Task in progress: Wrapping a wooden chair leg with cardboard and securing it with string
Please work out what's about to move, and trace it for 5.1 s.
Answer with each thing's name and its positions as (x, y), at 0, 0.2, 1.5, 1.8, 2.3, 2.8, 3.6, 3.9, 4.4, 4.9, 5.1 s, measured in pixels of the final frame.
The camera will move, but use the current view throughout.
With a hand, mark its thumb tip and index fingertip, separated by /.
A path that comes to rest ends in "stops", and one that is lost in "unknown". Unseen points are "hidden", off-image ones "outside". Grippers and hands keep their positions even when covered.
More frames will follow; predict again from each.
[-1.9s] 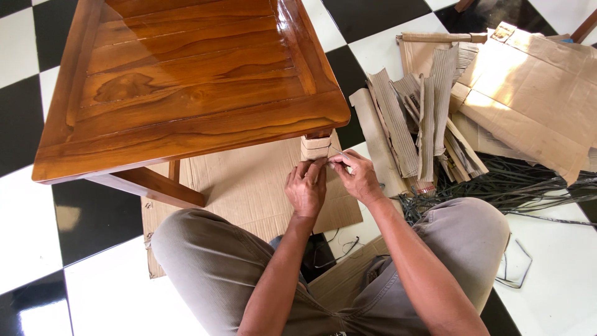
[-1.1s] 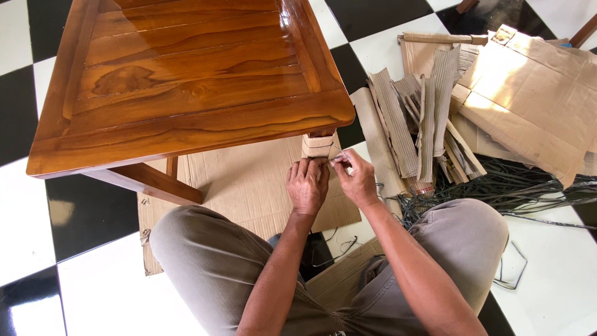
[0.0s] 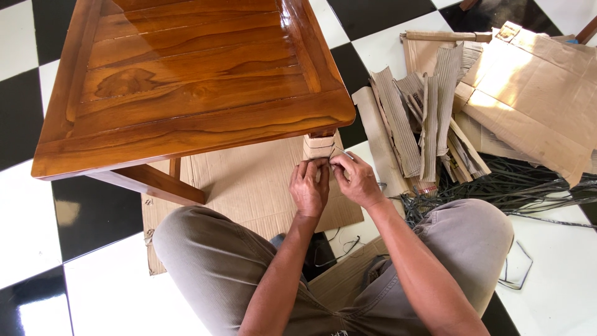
black plastic string: hidden hidden hidden hidden (362, 187) (367, 186) (338, 193) (333, 184) (329, 189) (326, 184) (330, 171)
left hand: (325, 166)/(326, 163) (324, 169)/(325, 165) (321, 167)/(322, 165) (321, 168)/(320, 166) (326, 186)/(322, 184) (345, 213)/(342, 210) (335, 185)/(336, 192) (309, 176)/(315, 184) (317, 185)/(319, 189) (320, 179)/(321, 185) (311, 175)/(309, 176)
right hand: (335, 165)/(331, 164) (334, 164)/(330, 162) (340, 161)/(339, 159) (344, 160)/(345, 159) (367, 163)/(364, 163) (375, 205)/(374, 201) (354, 214)/(346, 205) (382, 198)/(377, 199) (353, 177)/(350, 174) (337, 187)/(338, 190) (355, 175)/(357, 176)

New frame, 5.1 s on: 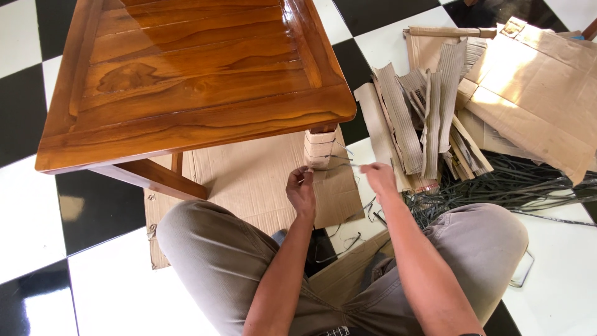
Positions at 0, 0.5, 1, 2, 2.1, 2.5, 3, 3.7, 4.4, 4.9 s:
black plastic string: (331, 167) (329, 172) (332, 171) (311, 176) (312, 177) (313, 179) (318, 185) (316, 180) (320, 181) (324, 181)
left hand: (311, 171)/(310, 172) (306, 134)/(313, 130) (308, 135)/(310, 136) (310, 175)/(308, 176) (309, 174)/(309, 175) (312, 175)/(307, 176) (321, 181)/(319, 181) (321, 182)/(322, 183) (329, 188)/(328, 191) (322, 189)/(321, 187)
right hand: (356, 171)/(358, 173) (339, 136)/(340, 137) (332, 139)/(329, 138) (334, 180)/(329, 174) (332, 184)/(328, 176) (330, 188)/(326, 181) (322, 195)/(321, 189) (320, 181)/(315, 175) (317, 181)/(317, 178) (326, 179)/(325, 177)

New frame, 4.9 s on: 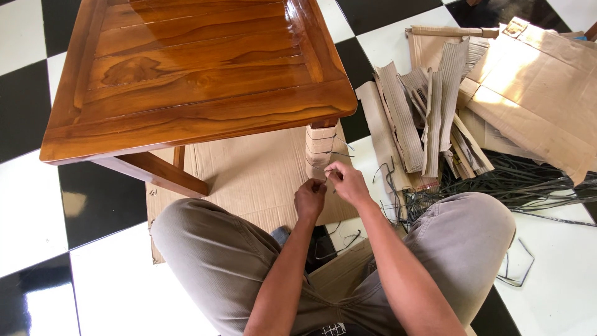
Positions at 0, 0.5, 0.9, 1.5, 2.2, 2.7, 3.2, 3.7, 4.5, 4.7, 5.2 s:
black plastic string: (325, 179) (321, 173) (326, 168) (323, 168) (325, 166) (329, 165) (329, 168) (323, 166) stops
left hand: (323, 187)/(322, 185) (320, 177)/(319, 178) (315, 173)/(321, 173) (321, 172)/(329, 166) (320, 178)/(317, 178) (322, 180)/(323, 180) (324, 183)/(325, 183) (320, 171)/(320, 174) stops
right hand: (327, 177)/(326, 174) (327, 176)/(324, 174) (331, 175)/(330, 176) (331, 176)/(329, 177) (336, 167)/(335, 166) (338, 156)/(339, 161) (333, 167)/(333, 165) (325, 172)/(323, 168) (328, 170)/(326, 167) stops

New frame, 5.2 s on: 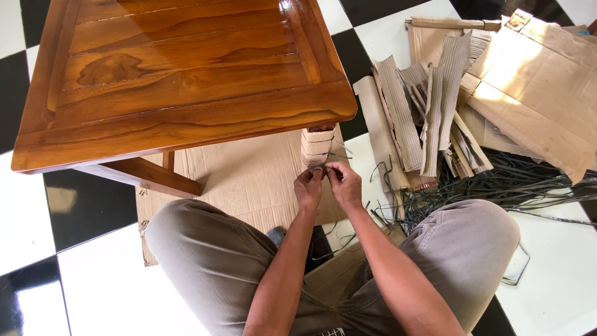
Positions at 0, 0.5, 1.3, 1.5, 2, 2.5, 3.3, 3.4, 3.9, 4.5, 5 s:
black plastic string: (382, 170) (382, 170) (382, 170) (382, 170) (382, 170) (382, 170) (382, 170) (387, 166) (383, 163) (362, 209) (353, 177)
left hand: (318, 171)/(322, 174) (318, 172)/(322, 174) (319, 172)/(319, 173) (316, 173)/(318, 174) (316, 173)/(320, 175) (318, 176)/(318, 177) (320, 187)/(318, 188) (319, 192)/(319, 194) (339, 197)/(336, 198) (336, 186)/(335, 188) (314, 177)/(292, 164)
right hand: (328, 170)/(327, 167) (325, 172)/(323, 166) (328, 175)/(325, 170) (330, 173)/(330, 170) (338, 166)/(341, 167) (337, 178)/(339, 180) (363, 177)/(360, 180) (370, 176)/(371, 177) (383, 182)/(383, 176) (341, 194)/(340, 188) (362, 187)/(361, 182)

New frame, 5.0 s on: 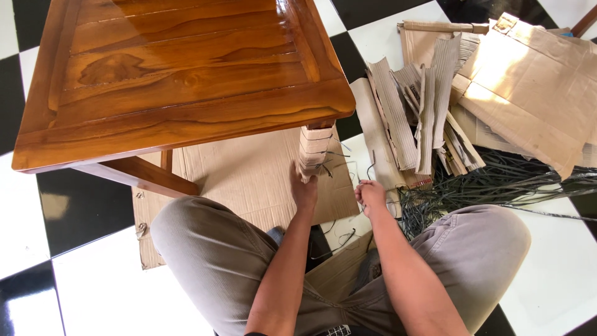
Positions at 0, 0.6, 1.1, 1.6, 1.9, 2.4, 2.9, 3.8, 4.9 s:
black plastic string: (353, 175) (343, 148) (338, 149) (321, 146) (320, 166) (321, 180) (319, 179) (321, 173) (321, 166)
left hand: (314, 177)/(292, 165) (298, 145)/(303, 142) (306, 151)/(305, 148) (303, 162)/(299, 158) (302, 173)/(300, 174) (313, 182)/(311, 179) (316, 182)/(314, 181) (321, 182)/(319, 180) (317, 186)/(318, 183)
right hand: (361, 187)/(361, 183) (341, 142)/(342, 141) (331, 146)/(331, 146) (333, 159)/(332, 159) (332, 173)/(331, 174) (326, 188)/(323, 189) (318, 198)/(314, 191) (324, 175)/(320, 170) (322, 175)/(321, 176)

